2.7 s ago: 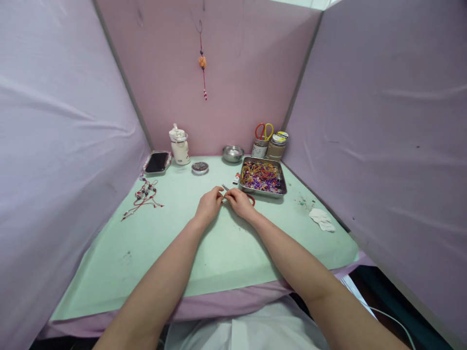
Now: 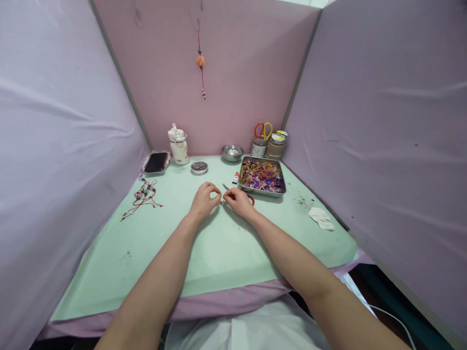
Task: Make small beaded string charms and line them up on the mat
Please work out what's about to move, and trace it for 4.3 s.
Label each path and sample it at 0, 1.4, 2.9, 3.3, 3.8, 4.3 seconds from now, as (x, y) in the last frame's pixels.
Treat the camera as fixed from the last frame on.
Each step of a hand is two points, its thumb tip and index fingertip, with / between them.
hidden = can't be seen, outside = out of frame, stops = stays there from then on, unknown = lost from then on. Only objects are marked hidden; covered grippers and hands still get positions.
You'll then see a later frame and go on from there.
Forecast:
thin string charm with tiny beads: (221, 201) (218, 201) (141, 184) (166, 192) stops
left hand: (218, 194)/(220, 195) (213, 189)/(215, 191) (145, 177)/(144, 176) (157, 179)/(142, 177) (208, 192)/(211, 191) (213, 197)/(217, 198)
right hand: (226, 197)/(225, 199) (225, 199)/(223, 202) (227, 195)/(224, 197) (226, 196)/(223, 197) (228, 189)/(225, 191) (221, 172)/(219, 171)

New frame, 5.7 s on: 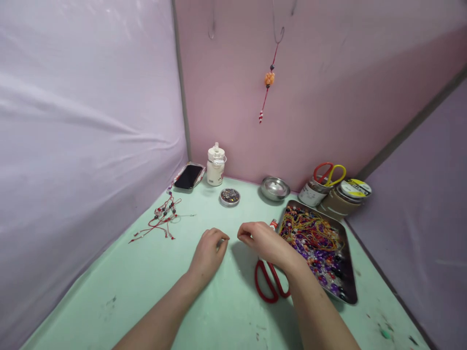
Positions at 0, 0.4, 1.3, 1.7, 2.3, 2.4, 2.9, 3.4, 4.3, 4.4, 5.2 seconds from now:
left hand: (226, 240)/(230, 241) (218, 231)/(220, 227) (218, 228)/(217, 221) (207, 199)/(204, 193) (227, 208)/(232, 220) (225, 207)/(232, 223) (185, 191)/(192, 199) (171, 194)/(173, 195) (190, 195)/(194, 194) (191, 195)/(195, 194) (212, 190)/(218, 185)
right hand: (245, 235)/(239, 243) (258, 212)/(254, 217) (263, 217)/(258, 223) (264, 222)/(260, 229) (255, 230)/(251, 240) (252, 233)/(247, 241) (270, 219)/(261, 209) (288, 204)/(284, 195) (301, 201)/(300, 190) (301, 201)/(299, 191) (281, 213)/(275, 206)

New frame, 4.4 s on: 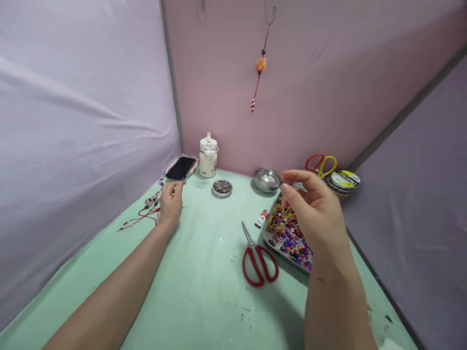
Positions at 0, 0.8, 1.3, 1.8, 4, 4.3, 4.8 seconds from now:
small round tin of beads: (222, 188) (222, 188) (222, 188) (222, 188) hidden (231, 181) (231, 181)
left hand: (181, 184)/(185, 184) (204, 181)/(210, 177) (222, 176)/(225, 175) (226, 170)/(227, 174) unknown
right hand: (284, 185)/(283, 176) (265, 198)/(261, 193) (255, 208)/(250, 204) (252, 211)/(246, 205) (257, 219)/(252, 224) (254, 212)/(249, 216) (217, 234)/(211, 241)

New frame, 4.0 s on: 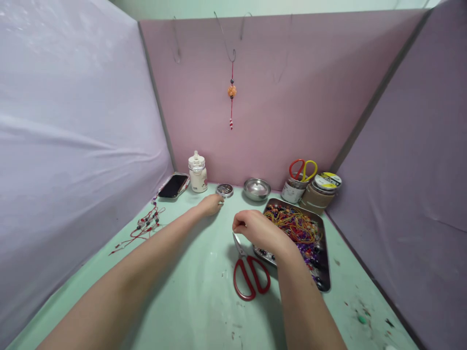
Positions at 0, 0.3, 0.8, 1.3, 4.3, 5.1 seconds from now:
right hand: (240, 229)/(236, 234) (236, 222)/(232, 227) (203, 248)/(197, 256) (196, 270)/(193, 281) unknown

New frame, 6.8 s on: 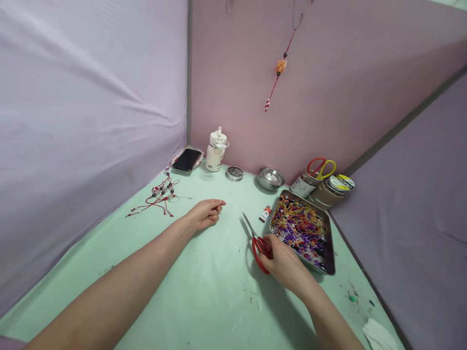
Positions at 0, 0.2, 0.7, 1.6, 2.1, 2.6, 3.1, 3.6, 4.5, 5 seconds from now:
red-handled scissors: (258, 244) (252, 234) (235, 202) (244, 233) (250, 237) stops
left hand: (222, 202)/(223, 203) (218, 200)/(219, 200) (217, 200)/(218, 201) (233, 209)/(235, 211) (256, 217)/(257, 224) (251, 210)/(254, 216) (252, 214)/(247, 218) stops
right hand: (261, 253)/(260, 244) (251, 238)/(250, 231) (228, 198)/(232, 202) (247, 237)/(247, 234) (259, 206)/(257, 210) (252, 210)/(251, 216) (252, 210)/(251, 214) (292, 208)/(290, 198) (316, 230)/(309, 231) (305, 212)/(296, 207)

